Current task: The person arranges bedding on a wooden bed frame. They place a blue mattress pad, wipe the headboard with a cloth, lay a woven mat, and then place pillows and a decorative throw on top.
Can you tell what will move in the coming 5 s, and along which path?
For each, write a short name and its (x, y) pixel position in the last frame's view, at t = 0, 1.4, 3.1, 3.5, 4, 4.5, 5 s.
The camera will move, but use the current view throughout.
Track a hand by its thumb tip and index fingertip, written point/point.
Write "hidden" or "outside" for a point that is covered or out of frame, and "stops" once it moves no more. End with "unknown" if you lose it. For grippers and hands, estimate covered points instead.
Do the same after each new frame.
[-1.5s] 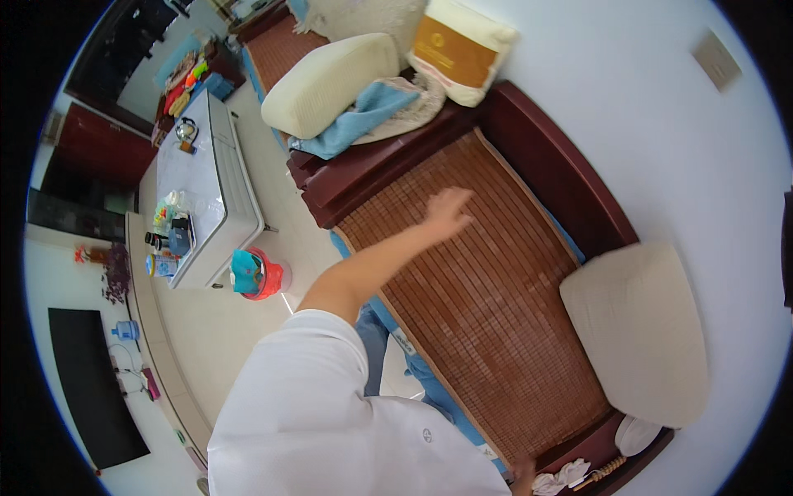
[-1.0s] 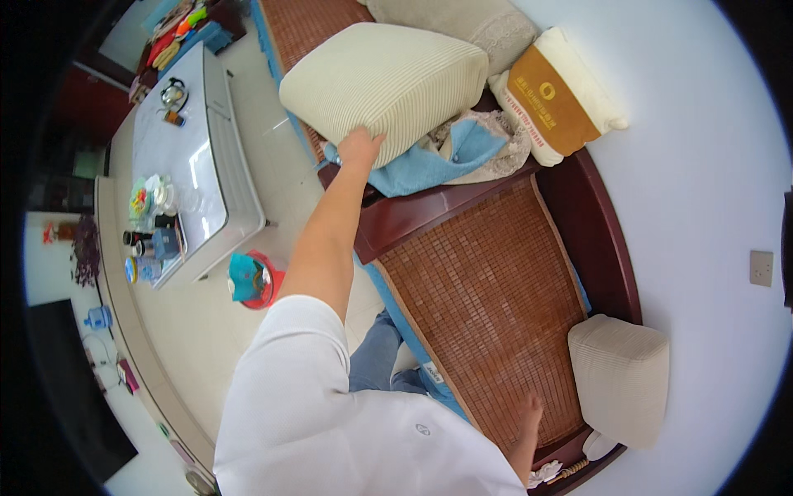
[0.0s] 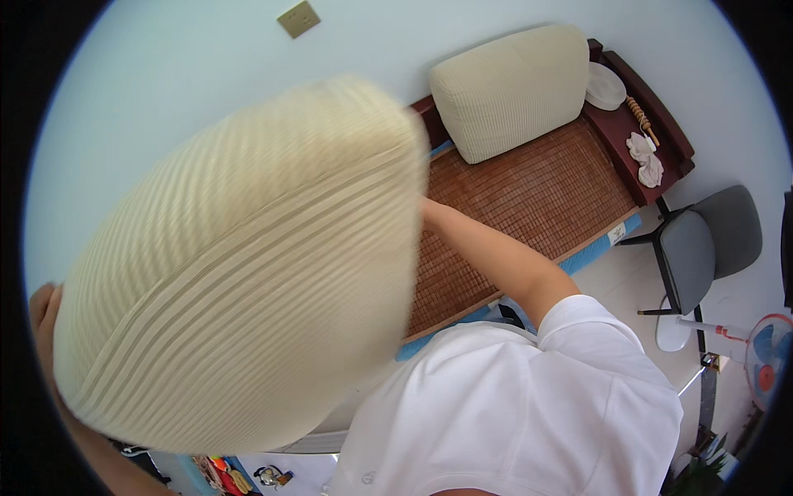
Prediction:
large cream ribbed cushion: (248, 267) (389, 288) (363, 170) (368, 158) (376, 159) (385, 162) (386, 155)
left hand: (63, 295)/(64, 307) (358, 348)/(328, 356) (276, 189)/(272, 195) (276, 190)/(274, 192) (281, 185)/(274, 192) (275, 196)/(281, 198) (346, 146)/(327, 134)
right hand: (386, 168)/(373, 184) (407, 197)/(410, 183) (452, 80)/(467, 73) (455, 81)/(470, 76) (441, 86)/(452, 83) (449, 89)/(454, 84) (465, 96)/(464, 94)

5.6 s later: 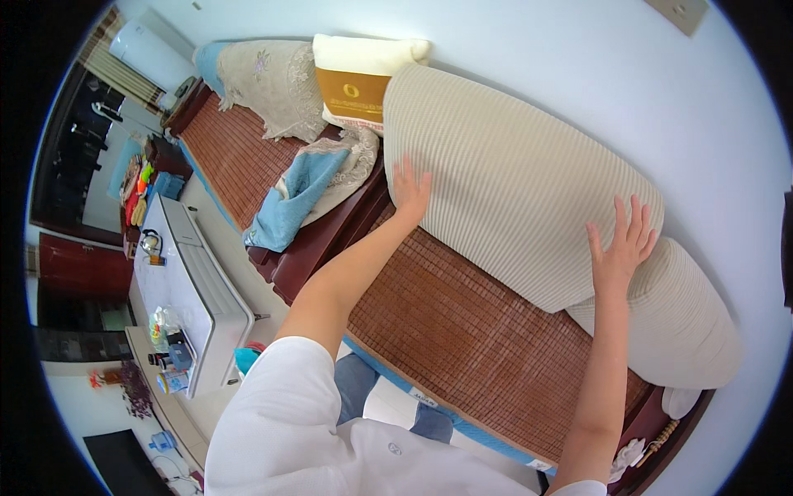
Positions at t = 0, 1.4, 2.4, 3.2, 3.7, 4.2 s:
white and gold pillow: (357, 84) (372, 89) (350, 79) stops
blue floral throw with lace trim: (295, 196) (295, 196) (265, 207) (227, 293) (307, 374) (424, 486)
left hand: (427, 173)/(403, 154) (362, 76)/(349, 93) (290, 240)/(284, 219) (239, 257)/(259, 250) (223, 248)/(264, 228) (388, 455)/(419, 412)
right hand: (603, 222)/(627, 199) (393, 71)/(429, 71) (310, 193)/(305, 187) (222, 321)/(218, 319) (482, 477)/(478, 468) (515, 471)/(507, 460)

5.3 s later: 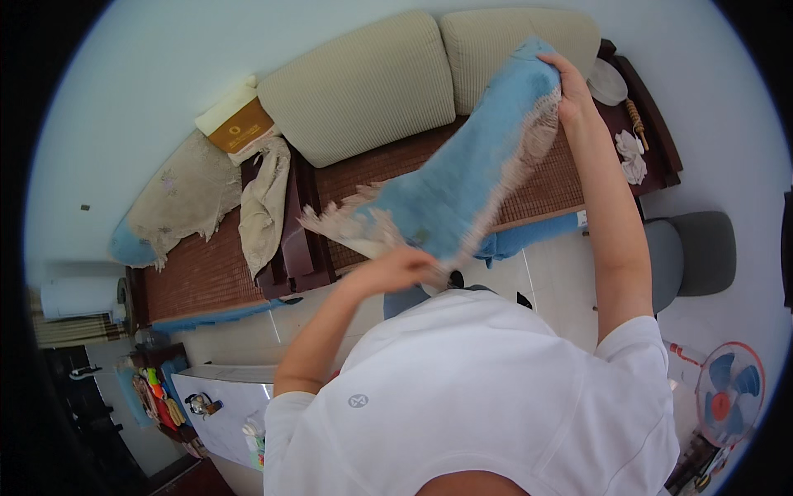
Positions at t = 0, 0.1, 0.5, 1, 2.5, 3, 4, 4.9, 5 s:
blue floral throw with lace trim: (461, 180) (471, 175) (461, 227) (512, 249) (589, 121) (582, 70) (534, 32) (525, 35) (525, 41)
left hand: (430, 276)/(434, 270) (459, 280)/(454, 278) (461, 229)/(454, 193) (403, 261)/(401, 256) (388, 20)/(385, 14) outside outside outside (443, 7)/outside
right hand: (536, 55)/(527, 57) (506, 54)/(495, 60) (495, 248)/(478, 197) (656, 142)/(621, 99) (728, 107)/(728, 97) (710, 52)/(711, 47) outside outside outside

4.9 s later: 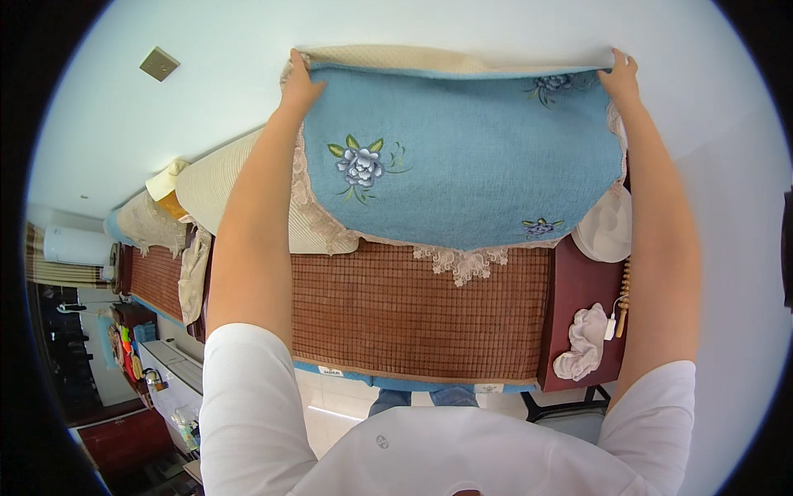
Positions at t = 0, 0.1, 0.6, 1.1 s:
blue floral throw with lace trim: (458, 155) (452, 169) (453, 182) (439, 190)
left hand: (326, 82)/(292, 50) (331, 102)/(295, 69) (362, 133)/(354, 132) (354, 241)/(349, 212)
right hand: (605, 67)/(613, 50) (584, 79)/(593, 63) (542, 129)/(547, 118) (544, 169)/(553, 146)

